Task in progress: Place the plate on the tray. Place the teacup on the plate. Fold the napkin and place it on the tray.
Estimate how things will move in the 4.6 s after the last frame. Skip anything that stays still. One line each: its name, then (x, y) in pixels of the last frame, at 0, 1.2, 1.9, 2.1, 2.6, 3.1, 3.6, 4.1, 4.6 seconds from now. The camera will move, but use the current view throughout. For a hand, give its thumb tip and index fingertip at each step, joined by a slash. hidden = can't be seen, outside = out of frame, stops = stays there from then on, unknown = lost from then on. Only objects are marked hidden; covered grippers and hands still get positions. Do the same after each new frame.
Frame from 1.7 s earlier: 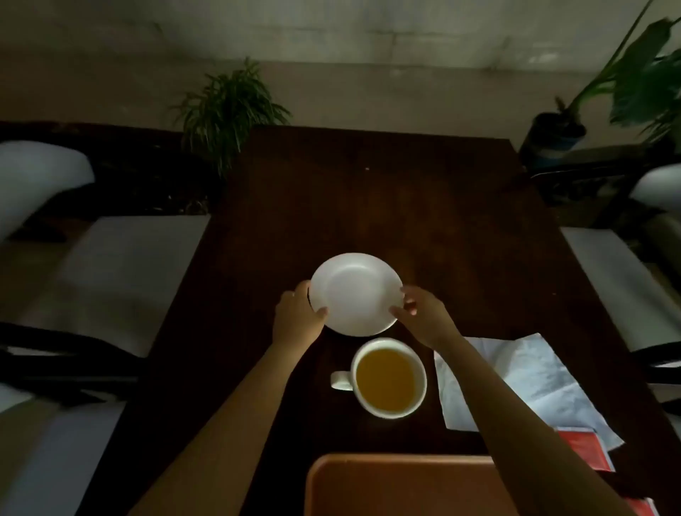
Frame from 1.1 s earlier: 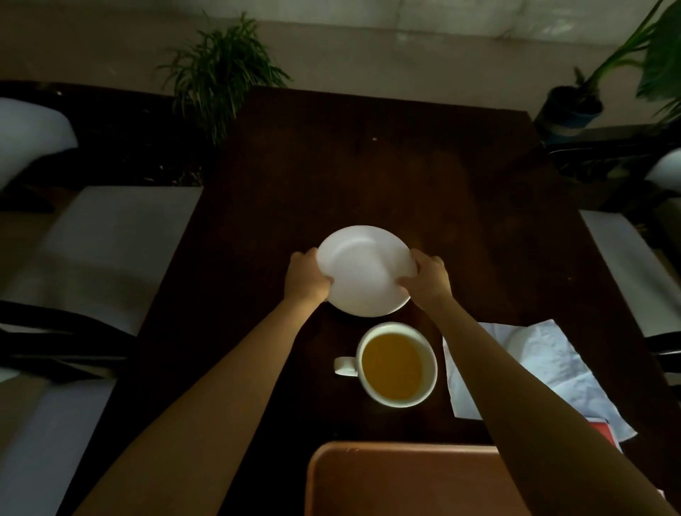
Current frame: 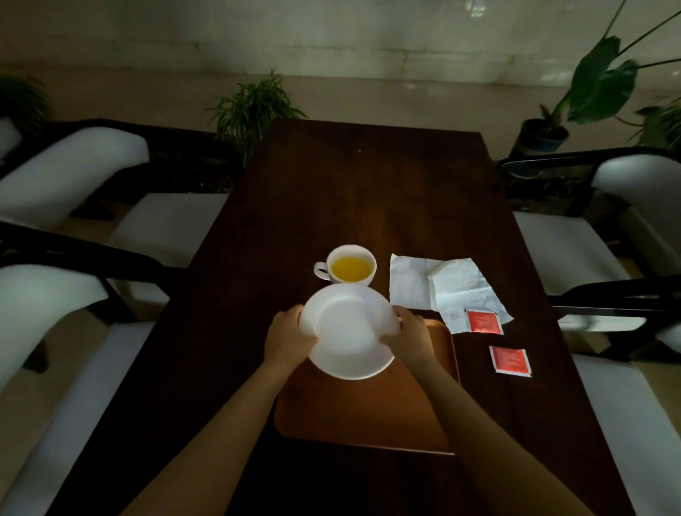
white round plate: (350, 331) (357, 392) stops
white teacup with tea: (351, 266) (351, 266) (352, 270) (352, 270) (351, 278) (356, 341) (359, 352) stops
left hand: (316, 337)/(307, 310) (301, 273)/(297, 269) (337, 246)/(341, 257) (338, 247)/(339, 259) (325, 263)/(332, 273) (320, 330)/(333, 333) (323, 346)/(336, 350) (334, 288)/(335, 279) (411, 288)/(416, 267)
right hand: (381, 335)/(390, 312) (390, 303)/(393, 296) (369, 280)/(363, 283) (373, 274)/(365, 285) (380, 275)/(367, 283) (388, 321)/(373, 342) (389, 329)/(379, 349) (435, 316)/(430, 329) (436, 289)/(457, 286)

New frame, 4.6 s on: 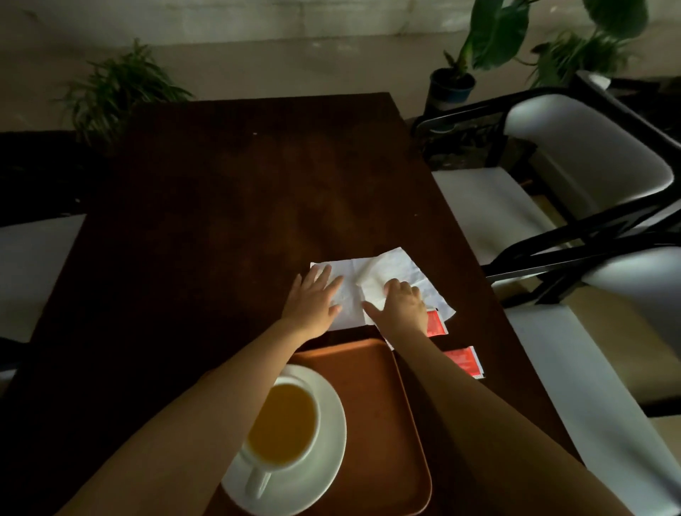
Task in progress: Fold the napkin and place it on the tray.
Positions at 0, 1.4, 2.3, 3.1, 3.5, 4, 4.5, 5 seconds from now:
white paper napkin: (402, 277) (403, 254) (385, 351) (378, 394) (367, 407) (370, 399) (362, 398) (372, 401)
white paper napkin: (347, 291) (376, 354) (376, 354) (376, 354) (376, 354) (376, 354) (376, 354) (375, 295)
left hand: (339, 301)/(340, 273) (371, 238)/(371, 237) (316, 291)/(343, 324) (339, 350)/(348, 336) (341, 351)/(351, 346) (345, 349)/(351, 335) (340, 309)/(349, 322) (356, 295)/(353, 298)
right hand: (365, 299)/(389, 288) (449, 221)/(431, 230) (480, 262)/(444, 255) (404, 383)/(404, 373) (394, 401)/(394, 384) (400, 394)/(397, 370) (377, 390)/(370, 375) (429, 322)/(425, 307)

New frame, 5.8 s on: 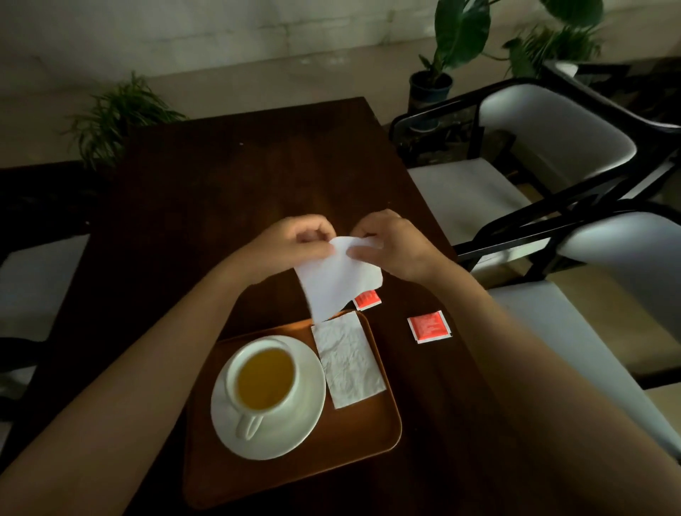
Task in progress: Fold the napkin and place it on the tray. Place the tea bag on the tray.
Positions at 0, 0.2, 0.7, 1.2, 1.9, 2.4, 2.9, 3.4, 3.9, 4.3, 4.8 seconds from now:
white paper napkin: (337, 277) (344, 264) (350, 352) (348, 360) stops
red tea bag packet: (367, 299) (367, 299) (367, 299) (367, 299) (366, 294) (379, 293) (379, 291) (359, 323) (335, 415) outside outside
red tea bag packet: (429, 327) (429, 327) (429, 327) (429, 327) (429, 327) (419, 326) (445, 299) (403, 296) (379, 376) (341, 424) (331, 495)
left hand: (335, 246)/(338, 247) (309, 237)/(322, 237) (335, 312)/(340, 300) (334, 322)/(342, 310) (344, 291)/(345, 280) (376, 293)/(371, 275) (362, 289)/(378, 276) (339, 279)/(361, 277) (332, 315)/(351, 313) (328, 383)/(343, 376) (320, 453)/(337, 450)
right hand: (348, 246)/(351, 245) (365, 258)/(368, 265) (377, 353)/(378, 341) (377, 357)/(375, 350) (403, 314)/(406, 304) (418, 337)/(419, 306) (438, 298)/(436, 294) (408, 298)/(403, 287) (374, 318)/(365, 324) (339, 349)/(341, 334) (357, 439)/(341, 438)

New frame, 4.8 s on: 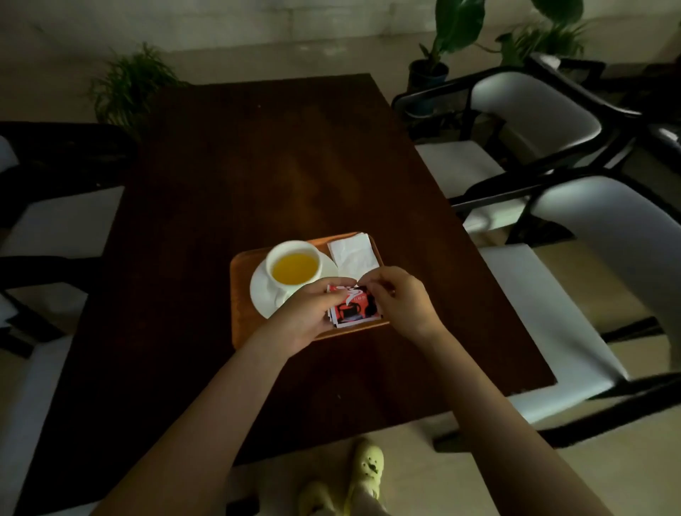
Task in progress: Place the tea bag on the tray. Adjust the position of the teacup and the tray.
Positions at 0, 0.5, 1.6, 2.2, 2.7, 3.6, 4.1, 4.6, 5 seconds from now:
white round plate: (266, 294) (266, 294) (266, 294) (266, 294) (266, 294) (266, 294) (294, 305) (294, 313) (294, 319)
white teacup with tea: (294, 266) (294, 266) (294, 266) (293, 267) (293, 268) (297, 275) (299, 277) (292, 277) (285, 277)
red tea bag packet: (347, 310) (368, 312) hidden hidden hidden hidden hidden hidden hidden
red tea bag packet: (356, 305) (376, 309) stops
left hand: (347, 289)/(360, 285) (352, 303)/(356, 297) (347, 309)/(342, 304) (296, 292)/(268, 258) (294, 300)/(275, 256) (283, 305)/(281, 259) (265, 266)/(263, 255) (256, 280)/(258, 261) (254, 282)/(256, 264)
right hand: (372, 280)/(361, 281) (387, 304)/(384, 292) (384, 297)/(385, 278) (317, 282)/(305, 248) (306, 291)/(308, 247) (300, 303)/(321, 261) (338, 289)/(338, 290) (334, 294)/(333, 290) (331, 294)/(329, 293)

